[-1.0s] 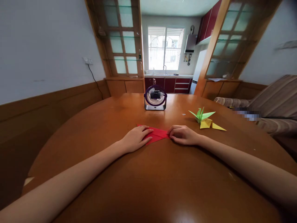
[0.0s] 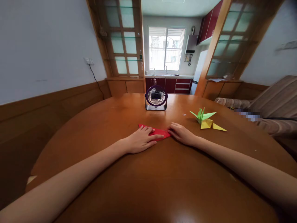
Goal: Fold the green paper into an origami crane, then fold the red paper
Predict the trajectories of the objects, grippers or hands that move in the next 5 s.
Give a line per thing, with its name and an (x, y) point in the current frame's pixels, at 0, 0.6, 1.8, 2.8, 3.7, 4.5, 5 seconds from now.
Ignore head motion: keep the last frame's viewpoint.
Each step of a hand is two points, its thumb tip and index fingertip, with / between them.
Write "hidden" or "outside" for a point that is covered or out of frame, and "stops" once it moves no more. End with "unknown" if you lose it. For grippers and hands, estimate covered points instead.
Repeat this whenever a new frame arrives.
red origami paper: (156, 133) (156, 132) (159, 133) (159, 133) (149, 130) stops
left hand: (157, 142)/(163, 138) (161, 149)/(165, 138) (169, 147)/(169, 134) (167, 137)/(166, 135) (168, 142)/(172, 137) (166, 140)/(169, 141) (164, 140)/(166, 143)
right hand: (169, 131)/(168, 133) (167, 131)/(166, 132) (176, 138)/(173, 138) (173, 134)/(174, 134) (177, 134)/(174, 136) (178, 138)/(171, 139) (177, 139)/(171, 139)

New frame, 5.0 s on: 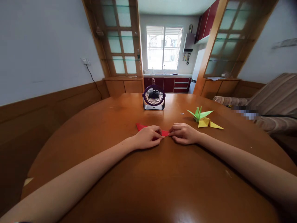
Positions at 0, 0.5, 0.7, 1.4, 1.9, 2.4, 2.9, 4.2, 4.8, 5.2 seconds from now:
red origami paper: (148, 128) (147, 129) (147, 129) (160, 134) (151, 133) (151, 133) (151, 133) (153, 133) (152, 135) (155, 127)
left hand: (161, 139)/(164, 142) (162, 142)/(166, 139) (165, 143)/(169, 137) (160, 133)/(161, 136) (136, 127)/(138, 129) unknown
right hand: (174, 138)/(168, 139) (174, 134)/(176, 138) (174, 133)/(176, 138) (172, 137)/(171, 141) (171, 137)/(171, 140) (171, 136)/(171, 140) (171, 138)/(168, 140) (163, 136)/(164, 135) (161, 140)/(156, 137) (163, 142)/(156, 141)

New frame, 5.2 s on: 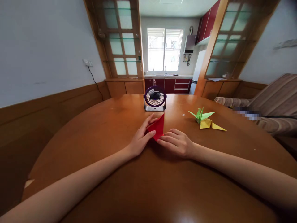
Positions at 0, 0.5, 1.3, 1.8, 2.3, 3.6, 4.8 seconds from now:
red origami paper: (157, 128) (157, 135) stops
left hand: (155, 130)/(154, 114) (153, 133)/(160, 125) (148, 140)/(158, 137) (150, 140)/(156, 140) (157, 145)/(162, 138) (159, 141)/(158, 133) (161, 138)/(164, 131)
right hand: (165, 144)/(157, 143) (165, 146)/(161, 143) (170, 136)/(162, 134) (168, 140)/(162, 139) (168, 140)/(161, 139) (166, 138)/(162, 136) (168, 134)/(166, 136)

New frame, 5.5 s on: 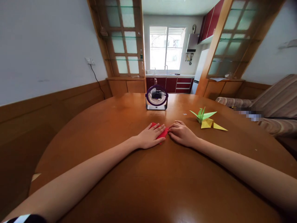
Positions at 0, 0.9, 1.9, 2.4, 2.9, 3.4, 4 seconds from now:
left hand: (166, 139)/(166, 128) (160, 141)/(156, 126) (158, 143)/(156, 128) (150, 140)/(153, 136) (150, 135)/(150, 135) (148, 132)/(149, 133) (150, 131)/(148, 131)
right hand: (170, 133)/(167, 135) (168, 142)/(159, 136) (169, 140)/(163, 139) (170, 136)/(165, 134) (171, 137)/(166, 134) (171, 132)/(170, 135) (171, 130)/(175, 133)

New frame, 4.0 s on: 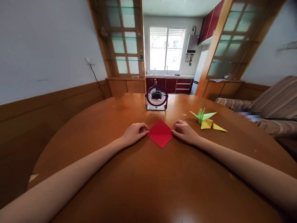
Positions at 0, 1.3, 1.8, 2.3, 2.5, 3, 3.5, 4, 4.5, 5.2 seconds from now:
left hand: (149, 131)/(148, 131) (153, 138)/(159, 134) (157, 137)/(161, 132) (162, 131)/(162, 129) (162, 131)/(162, 129) (161, 132)/(162, 125) (155, 130)/(156, 124) (152, 132)/(152, 122) (148, 131)/(148, 122) (151, 132)/(155, 122)
right hand: (171, 131)/(175, 133) (169, 139)/(161, 135) (169, 137)/(164, 136) (170, 136)/(166, 136) (170, 136)/(166, 136) (170, 138)/(162, 135) (171, 137)/(166, 136) (175, 135)/(173, 138) (176, 133)/(173, 134) (175, 132)/(178, 136)

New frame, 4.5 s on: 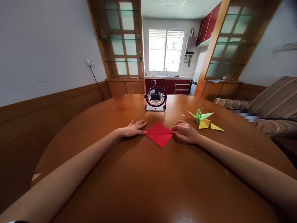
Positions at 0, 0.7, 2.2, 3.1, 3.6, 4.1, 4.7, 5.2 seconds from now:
red origami paper: (160, 134) (161, 135) (162, 134) (162, 130) (162, 124) (162, 123) (162, 133) (157, 134)
left hand: (147, 131)/(147, 122) (150, 132)/(153, 122) (160, 131)/(160, 132) (162, 135)/(163, 131) (164, 122)/(167, 121) (161, 118)/(160, 113) (156, 122)/(155, 121) (150, 128)/(148, 127)
right hand: (174, 133)/(172, 133) (174, 131)/(176, 135) (171, 130)/(169, 130) (171, 129)/(167, 129) (171, 129)/(168, 121) (174, 124)/(175, 124) (171, 127)/(169, 120) (168, 136)/(165, 136)

